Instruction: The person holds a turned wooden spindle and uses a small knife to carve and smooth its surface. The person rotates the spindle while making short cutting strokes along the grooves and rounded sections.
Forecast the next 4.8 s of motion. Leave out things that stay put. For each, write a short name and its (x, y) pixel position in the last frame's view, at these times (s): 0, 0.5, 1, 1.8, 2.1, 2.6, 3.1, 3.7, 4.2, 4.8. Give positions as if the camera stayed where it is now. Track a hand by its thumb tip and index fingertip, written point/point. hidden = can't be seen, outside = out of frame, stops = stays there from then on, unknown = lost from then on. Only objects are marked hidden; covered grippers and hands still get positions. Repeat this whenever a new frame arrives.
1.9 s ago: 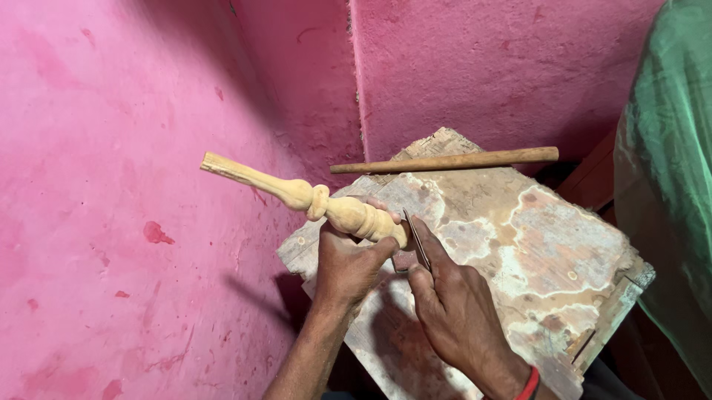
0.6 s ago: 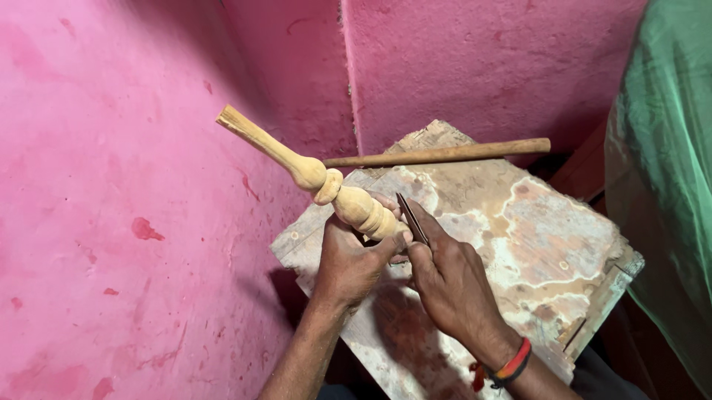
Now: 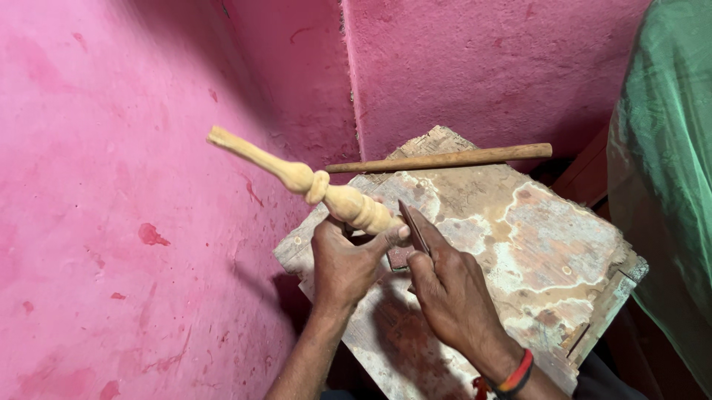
turned pale wooden spindle: (318, 188) (325, 198) (330, 202) (326, 197) (329, 205) (316, 205) (314, 210) (314, 193) (321, 189) (317, 208)
small dark flat knife: (415, 229) (420, 230) (421, 215) (426, 215) (422, 218) (417, 233) (416, 234) (417, 227) (417, 223) (415, 231)
left hand: (409, 224)/(390, 217) (409, 233)/(386, 203) (410, 237)/(395, 206) (410, 236)/(398, 211) (408, 239)/(391, 210) (404, 234)/(382, 207) (401, 231)/(379, 207) (403, 226)/(383, 202) (404, 230)/(388, 199) (400, 233)/(383, 205)

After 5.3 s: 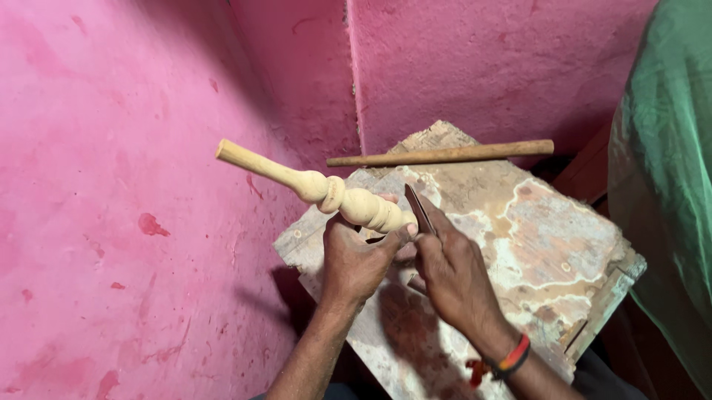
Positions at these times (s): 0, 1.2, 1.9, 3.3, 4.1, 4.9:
turned pale wooden spindle: (332, 194) (330, 179) (331, 184) (331, 190) (322, 189) (322, 186)
small dark flat knife: (419, 212) (411, 221) (414, 220) (414, 211) (410, 226) (415, 229)
left hand: (412, 230)/(391, 204) (400, 225)/(384, 208) (404, 225)/(380, 203) (396, 229)/(379, 203) (392, 223)/(373, 207) (399, 221)/(381, 207)
right hand: (425, 241)/(415, 193) (419, 246)/(404, 199) (422, 238)/(412, 196) (422, 236)/(410, 195) (418, 251)/(405, 204) (424, 247)/(411, 202)

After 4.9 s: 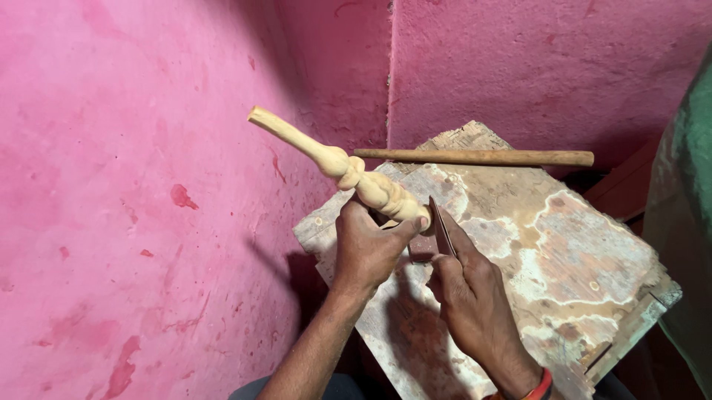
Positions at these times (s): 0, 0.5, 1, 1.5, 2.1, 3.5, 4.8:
turned pale wooden spindle: (350, 173) (358, 174) (367, 178) (359, 186) (359, 190) (369, 191) (362, 178)
small dark flat knife: (442, 227) (446, 213) (456, 202) (442, 210) (442, 208) (451, 214) (447, 222)
left hand: (427, 218)/(409, 201) (433, 218)/(416, 201) (440, 226)/(422, 193) (428, 222)/(414, 193) (426, 228)/(419, 193) (431, 235)/(428, 202) (424, 229)/(422, 200)
right hand: (450, 246)/(440, 198) (464, 237)/(447, 189) (479, 224)/(440, 223) (473, 230)/(443, 201) (467, 217)/(423, 242) (471, 231)/(449, 208) (469, 235)/(449, 198)

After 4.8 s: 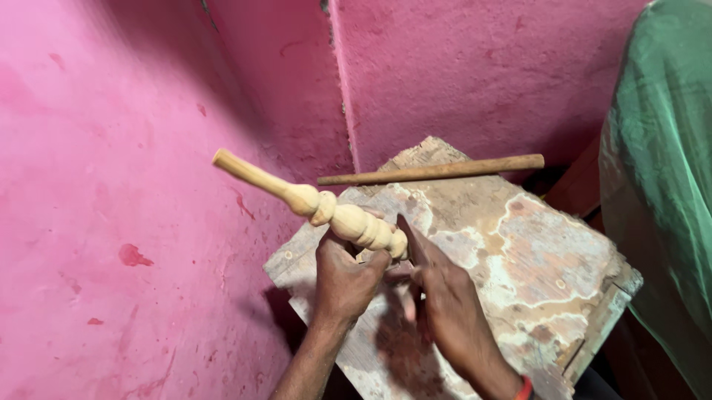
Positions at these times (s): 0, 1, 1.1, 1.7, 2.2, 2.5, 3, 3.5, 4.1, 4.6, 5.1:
turned pale wooden spindle: (323, 208) (327, 208) (319, 208) (320, 210) (325, 205) (319, 205) (327, 211) (318, 211) (324, 227) (320, 215) (328, 204)
small dark flat knife: (409, 240) (410, 224) (408, 234) (410, 238) (408, 219) (409, 223) (408, 222) (406, 242) (405, 243) (411, 243) (413, 228)
right hand: (430, 251)/(409, 215) (426, 244)/(399, 247) (428, 259)/(407, 215) (429, 244)/(404, 214) (433, 235)/(410, 208) (425, 237)/(398, 249) (426, 234)/(394, 261) (430, 249)/(399, 229) (425, 250)/(400, 232) (435, 247)/(405, 224) (438, 239)/(409, 210)

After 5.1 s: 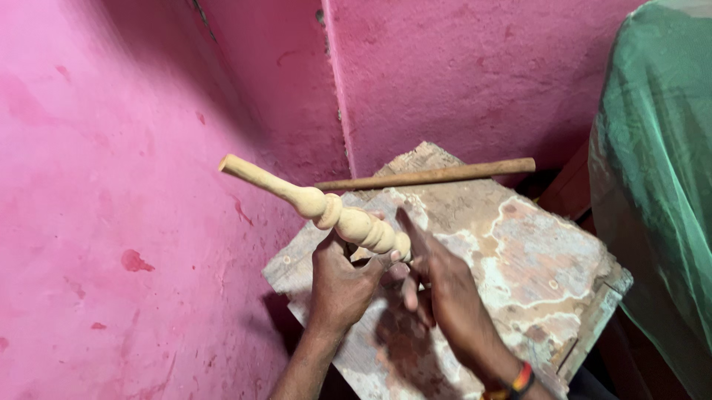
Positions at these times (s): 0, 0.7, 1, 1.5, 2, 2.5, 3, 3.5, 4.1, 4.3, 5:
turned pale wooden spindle: (328, 211) (316, 218) (325, 215) (316, 227) (324, 223) (329, 224) (318, 224) (322, 224) (296, 210) (310, 200) (320, 216)
left hand: (397, 252)/(378, 224) (396, 248)/(372, 226) (397, 250)/(377, 229) (393, 254)/(375, 222) (396, 257)/(382, 224) (406, 259)/(388, 229) (391, 251)/(378, 224) (401, 255)/(375, 225) (380, 240)/(358, 216) (386, 244)/(366, 220) (385, 250)/(370, 226)
right hand: (435, 244)/(406, 216) (430, 248)/(401, 225) (432, 251)/(397, 248) (434, 251)/(400, 232) (437, 246)/(413, 223) (431, 235)/(401, 258) (432, 255)/(402, 234) (421, 256)/(399, 227) (419, 253)/(395, 226) (422, 252)/(393, 230) (422, 257)/(396, 225)

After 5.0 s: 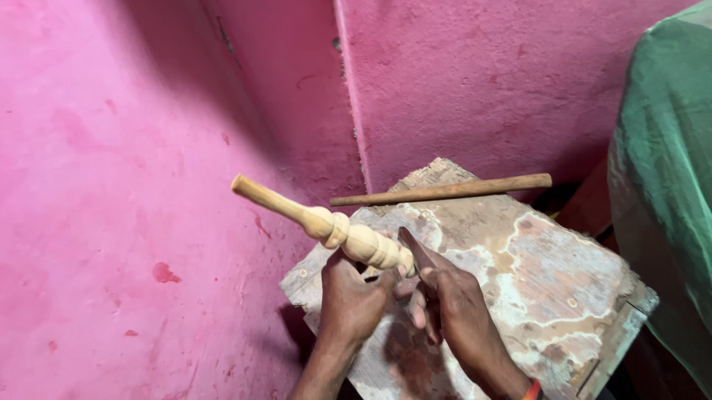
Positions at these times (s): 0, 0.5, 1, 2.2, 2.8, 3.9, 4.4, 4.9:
turned pale wooden spindle: (336, 230) (328, 231) (337, 212) (326, 236) (327, 251) (328, 247) stops
right hand: (436, 271)/(410, 239) (436, 277)/(411, 254) (435, 273)/(414, 244) (437, 271)/(416, 241) (434, 268)/(405, 282) (440, 274)/(421, 233) (436, 269)/(405, 260) (442, 274)/(416, 238)

